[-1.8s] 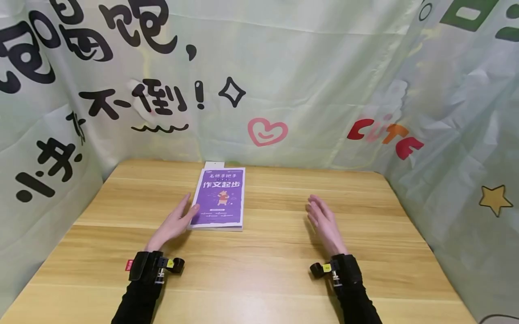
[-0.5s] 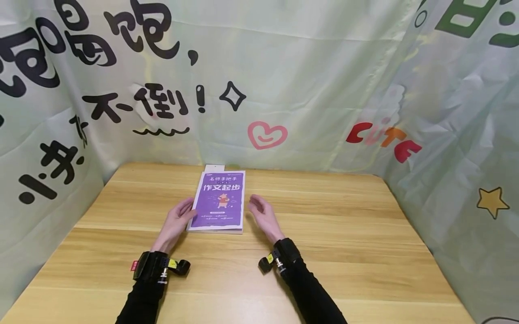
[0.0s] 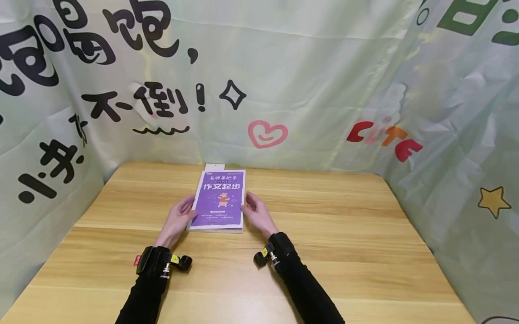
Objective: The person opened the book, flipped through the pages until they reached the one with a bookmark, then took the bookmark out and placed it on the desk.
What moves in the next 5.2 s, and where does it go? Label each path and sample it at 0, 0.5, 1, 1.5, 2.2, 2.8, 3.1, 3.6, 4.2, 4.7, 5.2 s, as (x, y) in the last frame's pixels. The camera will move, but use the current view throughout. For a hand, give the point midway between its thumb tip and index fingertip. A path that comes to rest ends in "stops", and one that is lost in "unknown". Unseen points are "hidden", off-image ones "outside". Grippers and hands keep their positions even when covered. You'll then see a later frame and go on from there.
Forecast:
purple paperback book: (219, 200) (222, 201) (230, 204) (244, 210) (257, 219) (260, 226) (261, 227) (261, 227) (263, 228) (266, 230) (267, 231)
left hand: (198, 204) (201, 209) (210, 213) (226, 221) (240, 232) (243, 239) (244, 241) (244, 241) (245, 242) (251, 247) (255, 254)
right hand: (248, 201) (248, 204) (256, 209) (267, 217) (281, 227) (285, 234) (286, 235) (286, 236) (280, 247) (282, 257) (283, 260)

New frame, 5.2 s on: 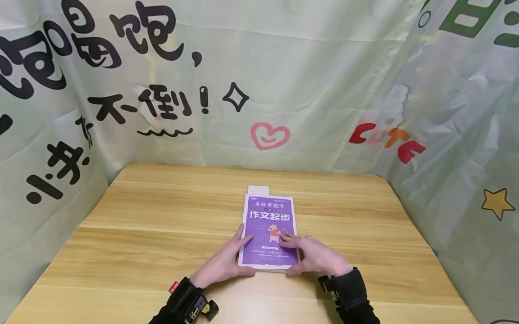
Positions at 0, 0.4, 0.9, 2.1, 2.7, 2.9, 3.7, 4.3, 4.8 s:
left hand: (257, 255) (258, 255) (259, 256) (262, 261) (264, 256) (265, 255) (263, 245) (258, 238) (251, 241)
right hand: (286, 261) (287, 261) (287, 252) (286, 232) (283, 227) (283, 225) (269, 230) (259, 237) (254, 247)

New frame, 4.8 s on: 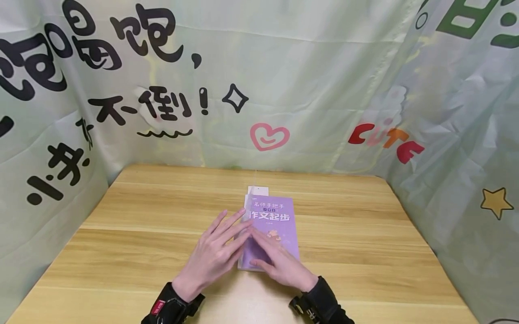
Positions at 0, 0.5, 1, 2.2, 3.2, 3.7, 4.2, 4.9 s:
purple paperback book: (267, 230) (261, 229) (254, 228) (246, 229) stops
left hand: (251, 241) (234, 232) (231, 236) (244, 247) (252, 259) (252, 260) unknown
right hand: (254, 247) (252, 255) (258, 261) (271, 264) (278, 265) (277, 249) (280, 242) (284, 235)

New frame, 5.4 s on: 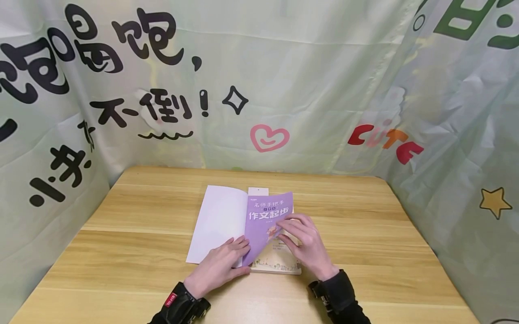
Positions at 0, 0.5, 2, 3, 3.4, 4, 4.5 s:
left hand: (254, 260) (256, 256) (227, 219) (206, 219) (205, 224) (209, 232) (217, 237)
right hand: (282, 232) (276, 227) (250, 220) (237, 238) (234, 244) unknown

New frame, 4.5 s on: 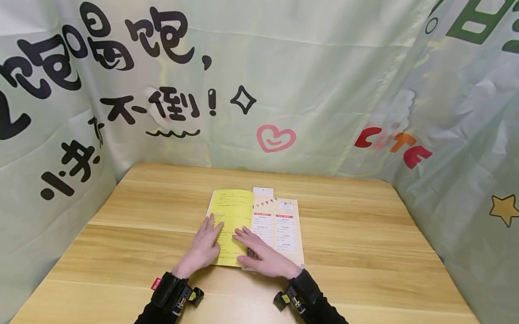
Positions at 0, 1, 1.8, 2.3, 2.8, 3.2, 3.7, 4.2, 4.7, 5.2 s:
left hand: (222, 236) (236, 234) (246, 244) (250, 250) (257, 257) (257, 262) unknown
right hand: (239, 248) (260, 245) (272, 255) (274, 266) (278, 266) (280, 267) (282, 268) (284, 265) (285, 257) (286, 249)

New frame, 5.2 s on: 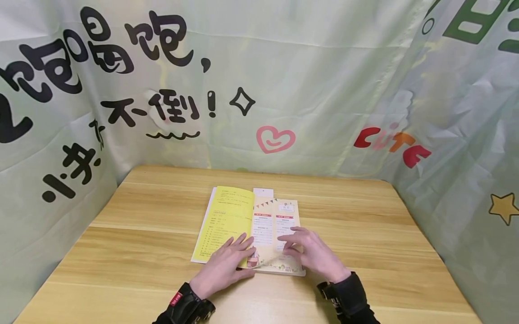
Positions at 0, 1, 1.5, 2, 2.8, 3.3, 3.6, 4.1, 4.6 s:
left hand: (259, 263) (259, 259) (249, 236) (227, 222) (216, 233) (218, 237) (223, 239) (238, 242) (250, 255)
right hand: (286, 249) (276, 219) (258, 214) (246, 226) unknown

